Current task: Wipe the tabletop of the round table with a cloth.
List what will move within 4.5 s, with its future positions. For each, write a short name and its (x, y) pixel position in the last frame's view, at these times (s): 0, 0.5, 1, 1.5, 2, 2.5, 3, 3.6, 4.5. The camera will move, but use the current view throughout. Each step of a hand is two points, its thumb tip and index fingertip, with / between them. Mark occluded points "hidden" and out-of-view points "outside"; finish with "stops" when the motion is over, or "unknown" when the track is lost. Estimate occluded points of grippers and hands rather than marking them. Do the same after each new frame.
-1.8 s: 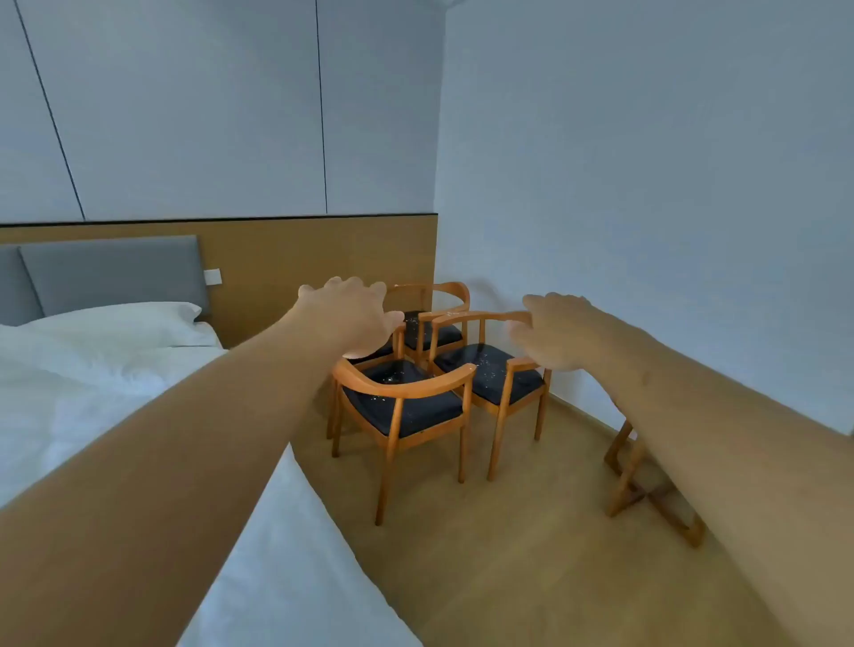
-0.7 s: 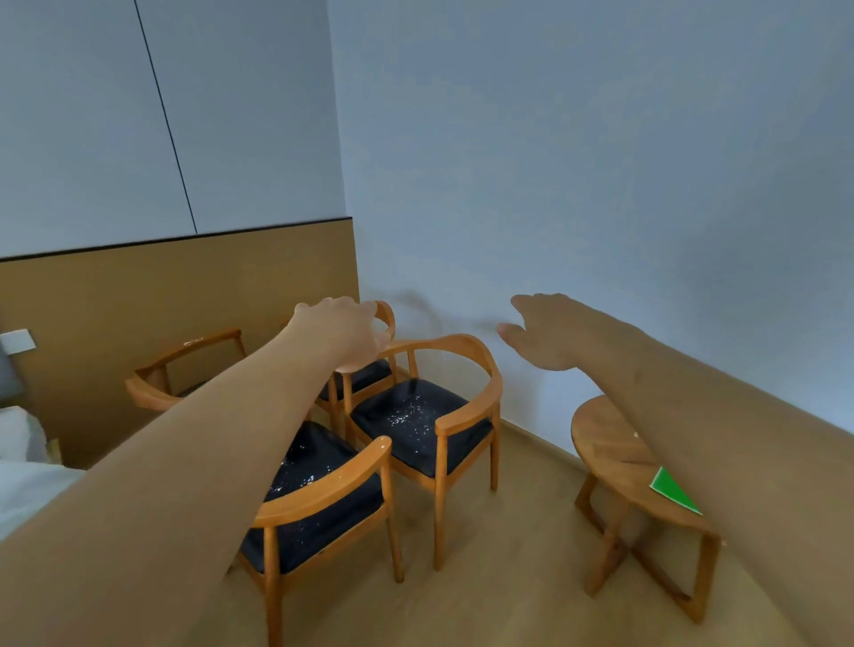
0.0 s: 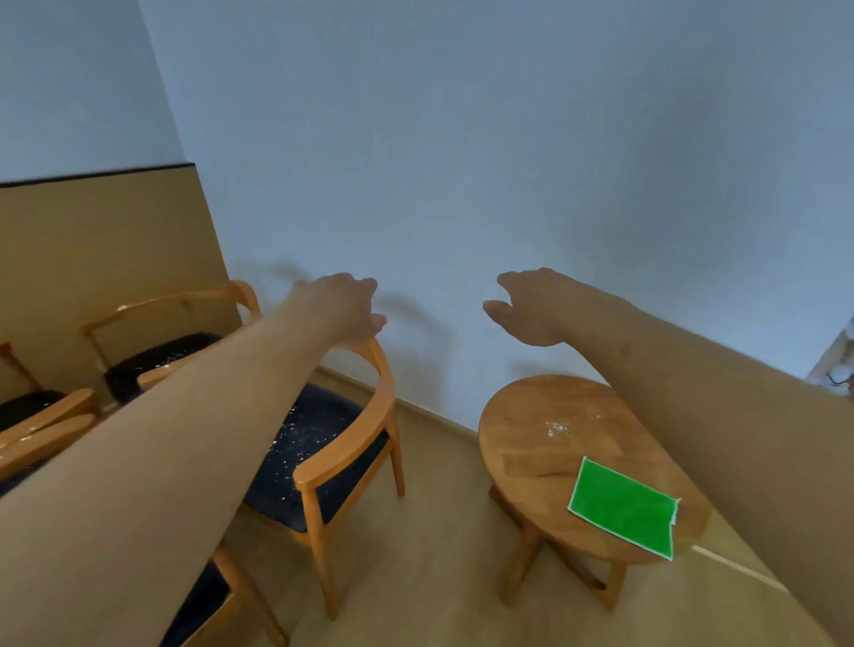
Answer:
green cloth with white trim: (624, 507) (624, 507) (624, 507) (624, 507) (626, 505) (620, 461) (626, 463) (580, 410) (558, 410)
left hand: (380, 313)/(365, 288) (485, 309)/(478, 295) (546, 358)/(538, 352) (567, 434)/(557, 419) (532, 433)/(517, 415) (533, 446)/(508, 409) (530, 454)/(508, 411) (529, 454)/(508, 410) (521, 457)/(507, 410)
right hand: (487, 299)/(502, 282) (539, 299)/(551, 297) (594, 350)/(602, 352) (606, 452)/(624, 450) (601, 487)/(634, 493) (594, 451)/(616, 452) (605, 457)/(627, 450) (564, 401)/(577, 399) (539, 404)/(552, 397)

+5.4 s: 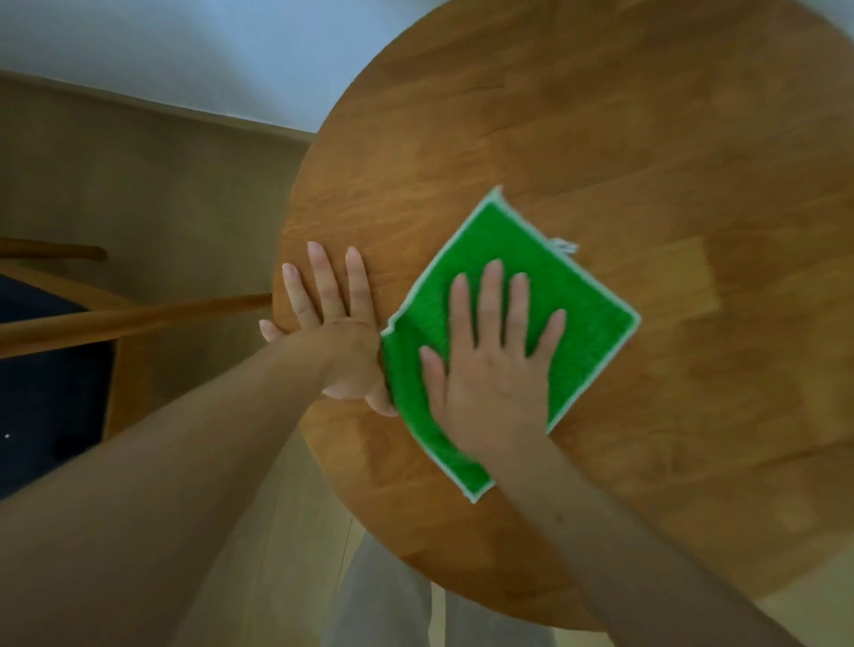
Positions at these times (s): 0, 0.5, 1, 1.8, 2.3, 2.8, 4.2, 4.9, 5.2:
green cloth with white trim: (502, 341) (724, 362) (483, 460) (412, 205) (410, 479) (378, 288) (475, 96) (675, 78) (750, 202)
right hand: (429, 345)/(467, 282) (664, 338)/(713, 286) (422, 455)/(463, 390) (358, 176)/(413, 121) (372, 538)/(354, 463) (322, 287)/(315, 220) (420, 77)/(458, 13) (629, 54)/outside (708, 144)/(789, 127)

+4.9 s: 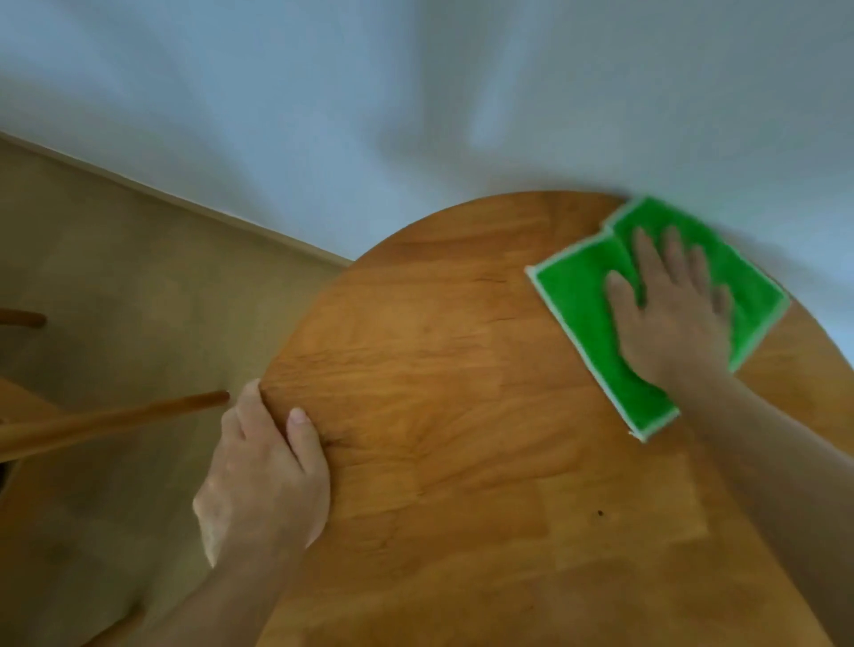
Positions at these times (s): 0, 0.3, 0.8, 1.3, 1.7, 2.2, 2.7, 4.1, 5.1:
green cloth with white trim: (657, 310) (729, 432) (448, 393) (789, 490) outside (802, 597) outside outside (723, 347)
left hand: (296, 407)/(253, 383) (295, 406)/(253, 381) (297, 405)/(250, 384) (354, 391)/(329, 332) (597, 445)/(578, 374) (595, 451)/(573, 379) (591, 449)/(569, 379) (592, 450)/(570, 379) (581, 452)/(557, 385)
right hand: (615, 276)/(643, 233) (686, 370)/(751, 360) (402, 390)/(414, 324) (751, 443)/(797, 410) outside/(530, 596) (755, 551)/(795, 510) (843, 531)/outside outside/(632, 592) (684, 319)/(716, 276)

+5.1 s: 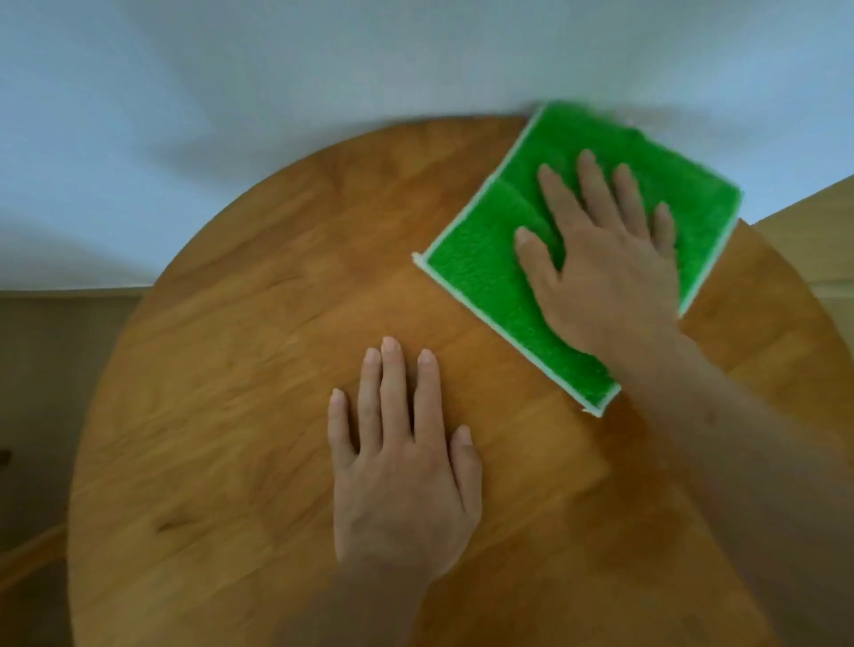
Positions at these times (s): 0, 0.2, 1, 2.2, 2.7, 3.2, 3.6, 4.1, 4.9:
green cloth with white trim: (584, 245) (657, 259) (613, 240) (803, 516) outside outside outside outside outside
left hand: (455, 426)/(416, 360) (458, 425)/(418, 362) (460, 422)/(420, 358) (458, 419)/(419, 351) (463, 423)/(418, 349) (452, 470)/(420, 389) outside/(372, 602) outside outside
right hand: (526, 231)/(554, 166) (602, 205)/(661, 159) (563, 205)/(588, 142) (783, 507)/(820, 435) outside outside/(780, 583) outside outside outside

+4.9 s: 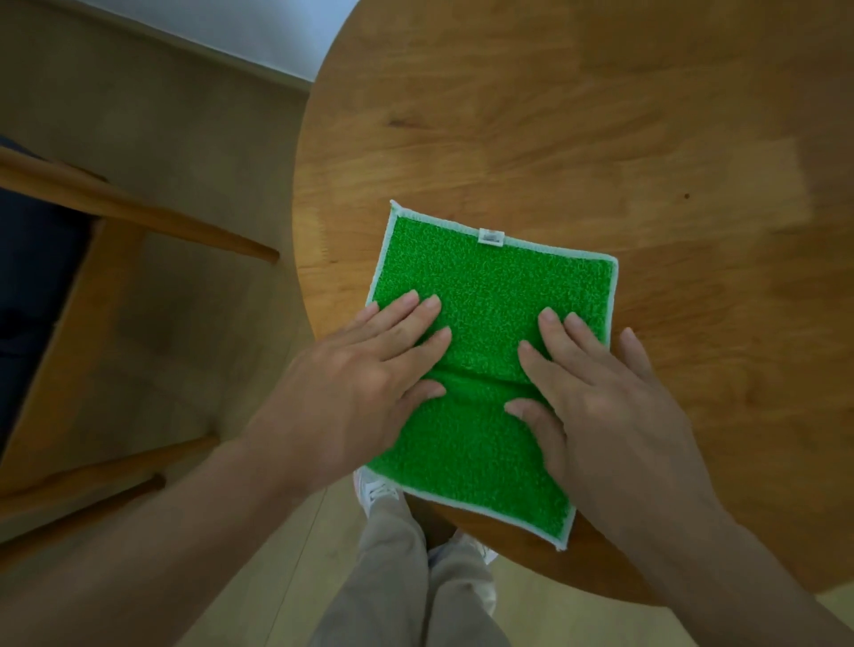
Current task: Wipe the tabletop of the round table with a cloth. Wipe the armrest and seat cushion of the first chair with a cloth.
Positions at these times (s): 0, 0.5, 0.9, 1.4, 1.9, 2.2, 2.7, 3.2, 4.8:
green cloth with white trim: (483, 374) (520, 414) (498, 359) (499, 360) (516, 357) (511, 357) (759, 233) (422, 390) outside
left hand: (447, 386)/(441, 332) (490, 357)/(496, 291) (456, 320)/(456, 305) (427, 264)/(419, 262) (432, 331)/(427, 322) (405, 319)/(419, 309) (355, 271)/(347, 235) (285, 250)/(277, 233) unknown
right hand: (515, 406)/(531, 360) (571, 312)/(581, 311) (478, 353)/(488, 325) (597, 333)/(623, 313) (628, 283)/(614, 272) (495, 323)/(507, 270) (672, 173)/(724, 121) (367, 472)/(327, 388) outside

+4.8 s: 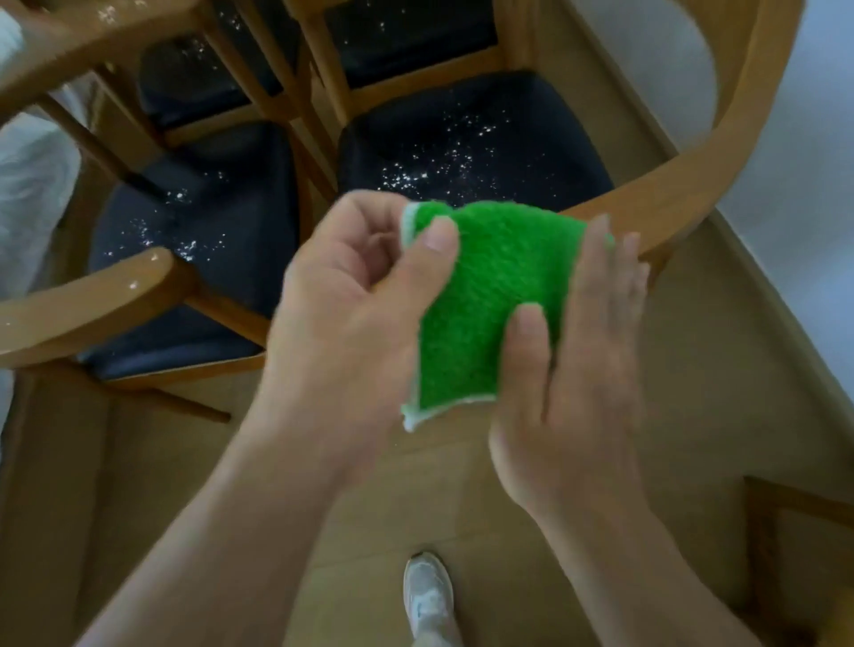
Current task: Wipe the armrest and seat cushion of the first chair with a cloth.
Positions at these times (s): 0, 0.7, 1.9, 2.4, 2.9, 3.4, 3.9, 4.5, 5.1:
green cloth with white trim: (507, 307) (480, 274) (723, 145) (552, 246) (352, 296) (570, 226) (442, 292) (503, 289) (669, 180)
left hand: (455, 230)/(450, 249) (394, 238)/(404, 248) (653, 137)/(634, 157) (424, 183)/(432, 200) (309, 168)/(339, 205) (353, 165)/(388, 210) (402, 165)/(428, 195) (536, 166)/(538, 208) (599, 166)/(556, 166)
right hand: (500, 276)/(550, 205) (412, 239)/(421, 202) (675, 121)/(704, 42) (471, 216)/(495, 244) (292, 280)/(325, 294) (511, 210)/(536, 256) (370, 281)/(391, 258) (482, 267)/(604, 237) (674, 178)/(740, 134)

